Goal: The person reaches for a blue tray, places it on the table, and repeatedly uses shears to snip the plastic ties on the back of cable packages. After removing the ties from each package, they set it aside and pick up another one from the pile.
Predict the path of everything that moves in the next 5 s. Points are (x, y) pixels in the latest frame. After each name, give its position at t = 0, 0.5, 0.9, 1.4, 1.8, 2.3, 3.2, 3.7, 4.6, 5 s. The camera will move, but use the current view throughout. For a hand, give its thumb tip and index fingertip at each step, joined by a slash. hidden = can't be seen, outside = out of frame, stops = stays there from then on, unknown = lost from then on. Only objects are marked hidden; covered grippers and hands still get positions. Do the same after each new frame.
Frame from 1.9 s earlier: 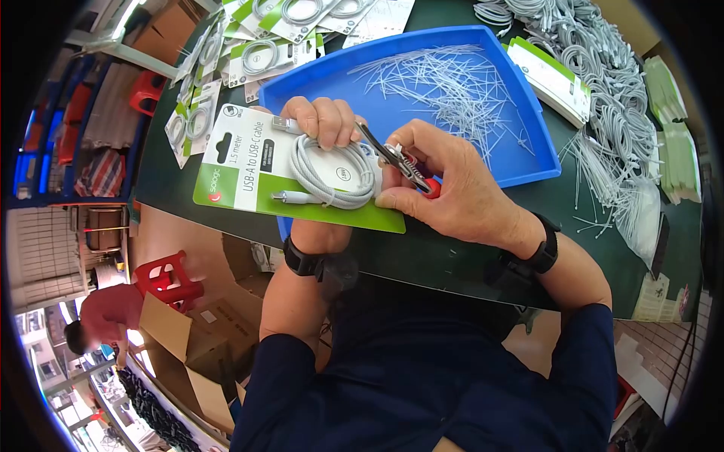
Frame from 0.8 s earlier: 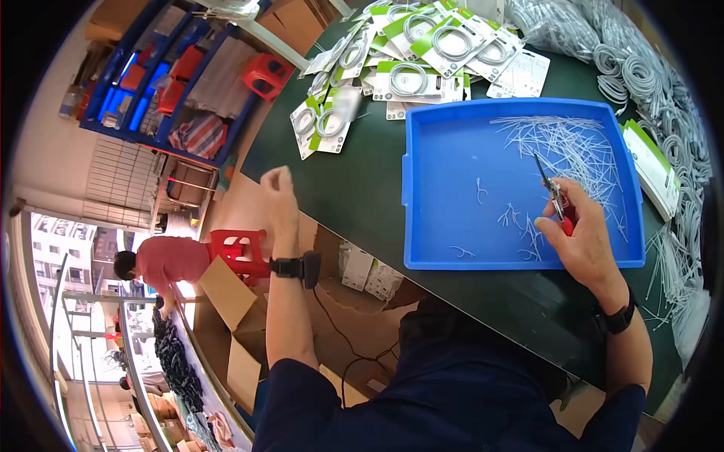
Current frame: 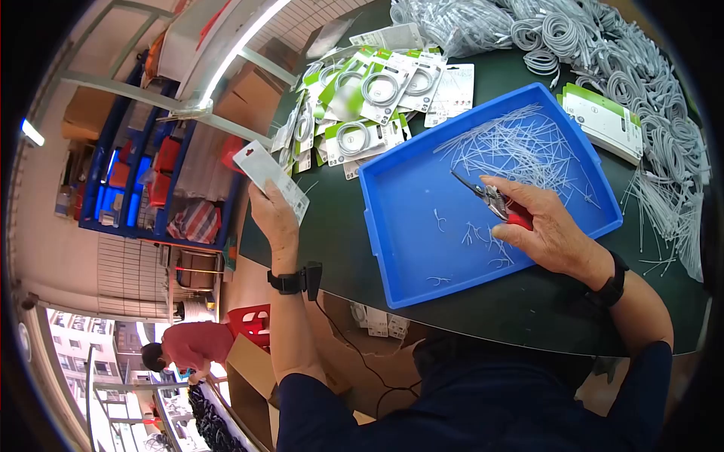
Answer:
red-handled shears: (498, 202) (494, 231) (502, 228) (516, 234) (501, 254) (495, 253) (500, 260) (500, 265) (524, 207) (477, 266)
green and white USB cable package: (271, 181) (402, 215) (434, 214) (456, 217) (453, 218) (455, 220) (421, 220) (427, 223) (379, 203) (352, 260)
left hand: (269, 181)/(262, 174) (382, 218)/(381, 191) (414, 221)/(405, 191) (439, 219)/(440, 192) (430, 216)/(444, 198) (433, 214)/(445, 195) (384, 217)/(401, 190) (389, 222)/(406, 195) (358, 215)/(357, 192) (335, 200)/(368, 240)
right hand: (496, 231)/(488, 179) (509, 267)/(501, 205) (515, 262)/(512, 204) (528, 265)/(525, 213) (513, 284)/(506, 229) (510, 284)/(502, 232) (524, 288)/(507, 238) (516, 291)/(509, 249) (546, 250)/(525, 186) (509, 292)/(480, 243)

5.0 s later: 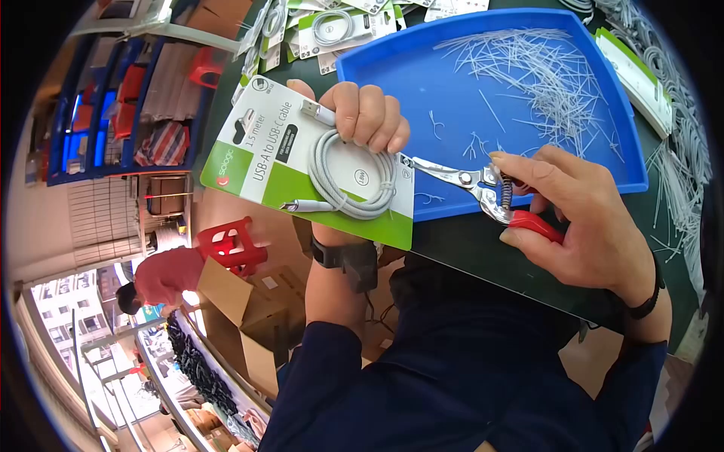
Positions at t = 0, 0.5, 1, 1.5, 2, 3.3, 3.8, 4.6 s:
red-handled shears: (489, 190) (478, 224) (479, 215) (482, 190) (480, 189) (539, 120) (530, 127) (520, 156)
green and white USB cable package: (311, 164) (323, 173) (329, 184) (396, 212) (407, 215) hidden hidden hidden
green and white USB cable package: (249, 105) (249, 105) (249, 105) (249, 105) (249, 105) (249, 105) (249, 81) (442, 166)
left hand: (294, 83)/(336, 137) (293, 75)/(338, 148) (275, 91)/(334, 149) (323, 119)/(404, 164) (347, 122)/(417, 168) (221, 138)/(228, 139) (261, 92)/(236, 94) (377, 123)/(413, 111)
right hand: (525, 232)/(499, 158) (510, 262)/(489, 195) (514, 248)/(491, 191) (494, 228)/(504, 177) (510, 214)/(507, 176) (530, 154)/(534, 97) (529, 167)/(532, 103) (540, 207)/(537, 120)

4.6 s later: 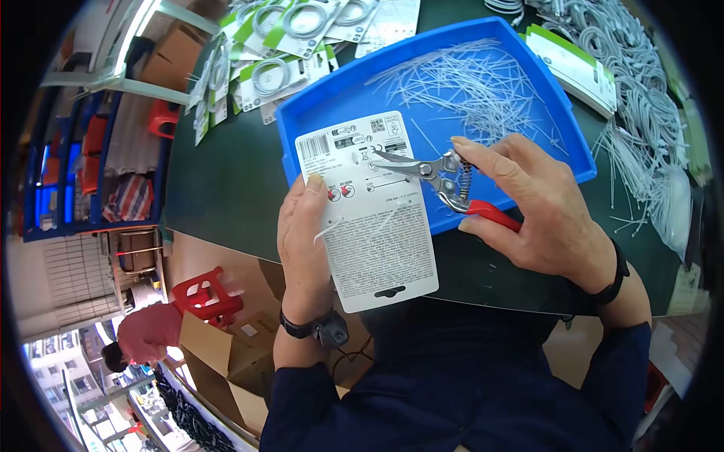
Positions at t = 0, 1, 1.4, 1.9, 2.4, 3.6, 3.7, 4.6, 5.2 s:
red-handled shears: (448, 181) (465, 187) (465, 189) (459, 197) (464, 193) (448, 219) (450, 214) (404, 246) (463, 170)
green and white USB cable package: (366, 210) (421, 221) (422, 224) (379, 200) (393, 189) (399, 184) (404, 183) (259, 240) (324, 153)
left hand: (310, 176)/(344, 156) (388, 177)/(408, 162) (382, 177)/(402, 163) (313, 174)/(332, 149) (344, 171)/(355, 142) (353, 161)/(372, 139) (362, 158)/(369, 134) (238, 159)/(265, 192) (262, 145)/(289, 118)
right hand: (478, 223)/(457, 144) (489, 223)/(477, 165) (489, 223)/(476, 164) (489, 234)/(471, 166) (484, 227)/(480, 171) (471, 251)/(461, 195) (474, 249)/(462, 190) (449, 272)/(406, 212) (491, 240)/(462, 124)

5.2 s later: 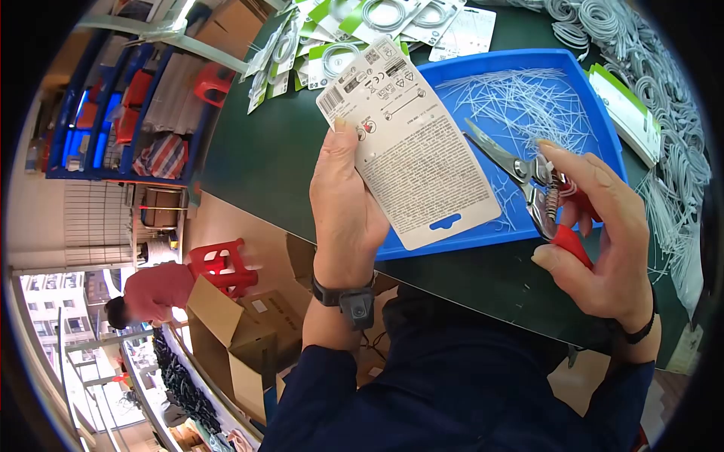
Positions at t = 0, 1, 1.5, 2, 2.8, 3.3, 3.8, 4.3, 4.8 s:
red-handled shears: (536, 190) (536, 185) (471, 242) (476, 238) (510, 225) (508, 231) (512, 227) (618, 158) (609, 166)
green and white USB cable package: (407, 145) (346, 199) (371, 214) (390, 218) (409, 218) (417, 219) (420, 217) (468, 224) (516, 249)
left hand: (339, 123)/(369, 103) (344, 137)/(358, 153) (368, 126)/(400, 172) (393, 161)/(422, 174) (427, 162)/(441, 172) (438, 163)/(449, 174) (439, 166)/(448, 175) (467, 123)/(518, 168) (519, 149)/(551, 191)
right hand: (546, 258)/(544, 148) (552, 255)/(549, 146) (504, 283)/(485, 207) (508, 277)/(490, 206) (536, 264)/(524, 192) (530, 271)/(520, 200) (534, 270)/(523, 203) (565, 212)/(577, 168) (546, 220)/(565, 188)

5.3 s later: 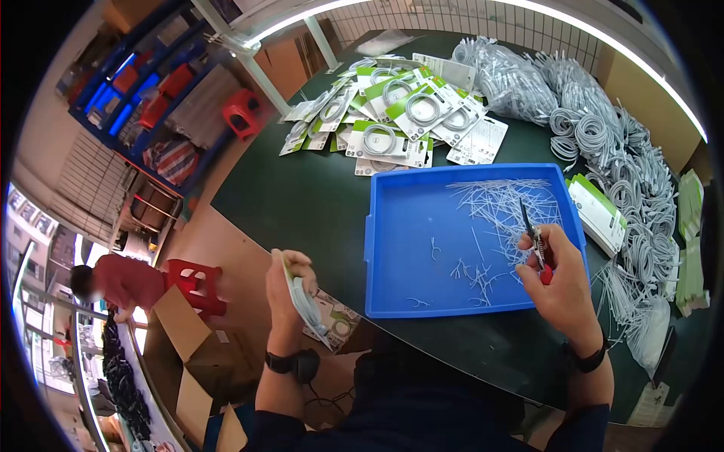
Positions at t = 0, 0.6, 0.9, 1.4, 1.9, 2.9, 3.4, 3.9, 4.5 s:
red-handled shears: (539, 246) (518, 243) (524, 243) (520, 238) (487, 266) (500, 287) (489, 295) (494, 297) (488, 301)
green and white USB cable package: (386, 142) (386, 142) (391, 149) (321, 131) (415, 242) (455, 256) (462, 256) (446, 246) (440, 245)
left hand: (273, 252)/(305, 263) (357, 180)/(355, 153) (375, 152)/(398, 132) (344, 133)/(341, 119) (393, 228)/(402, 212) (443, 248)/(450, 229) (448, 247)/(458, 233) (424, 230)/(440, 219) (409, 230)/(431, 218)
right hand: (521, 269)/(531, 244) (504, 279)/(517, 230) (513, 273)/(519, 235) (515, 266)/(520, 220) (494, 300)/(502, 250) (503, 316)/(517, 272) (493, 326)/(501, 276) (497, 325)/(507, 279) (494, 330)/(502, 283)

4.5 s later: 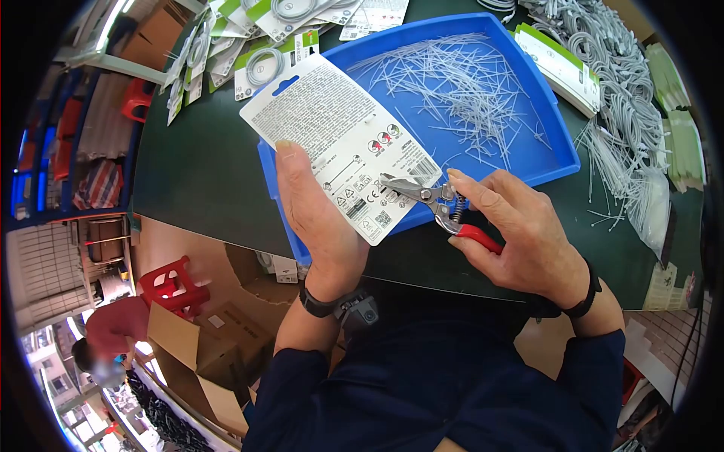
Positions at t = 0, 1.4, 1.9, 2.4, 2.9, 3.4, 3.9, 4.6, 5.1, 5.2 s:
red-handled shears: (441, 202) (396, 243) (400, 238) (424, 197) (453, 227) (443, 165) (451, 135) (444, 147) (454, 146) (449, 149)
green and white USB cable package: (342, 148) (233, 212) (246, 228) (325, 232) (326, 227) (196, 273) hidden hidden hidden hidden
green and white USB cable package: (274, 66) (274, 66) (274, 66) (274, 66) (274, 66) (274, 66) (274, 66) (245, 103) (163, 116) (170, 122)
left hand: (283, 146)/(319, 115) (199, 131)/(246, 184) (190, 143)/(248, 188) (264, 159)/(320, 188) (271, 158)/(326, 184) (162, 253)/(187, 252) (170, 187)/(164, 178) (257, 135)/(230, 96) (155, 114)/(157, 104) (142, 120)/(155, 104)
right hand: (462, 238)/(454, 174) (439, 273)/(400, 211) (445, 262)/(406, 213) (408, 242)/(419, 188) (414, 233)/(422, 200) (453, 184)/(447, 144) (447, 175)/(455, 126) (441, 185)/(440, 135) (448, 184)/(438, 116) (450, 194)/(441, 119)

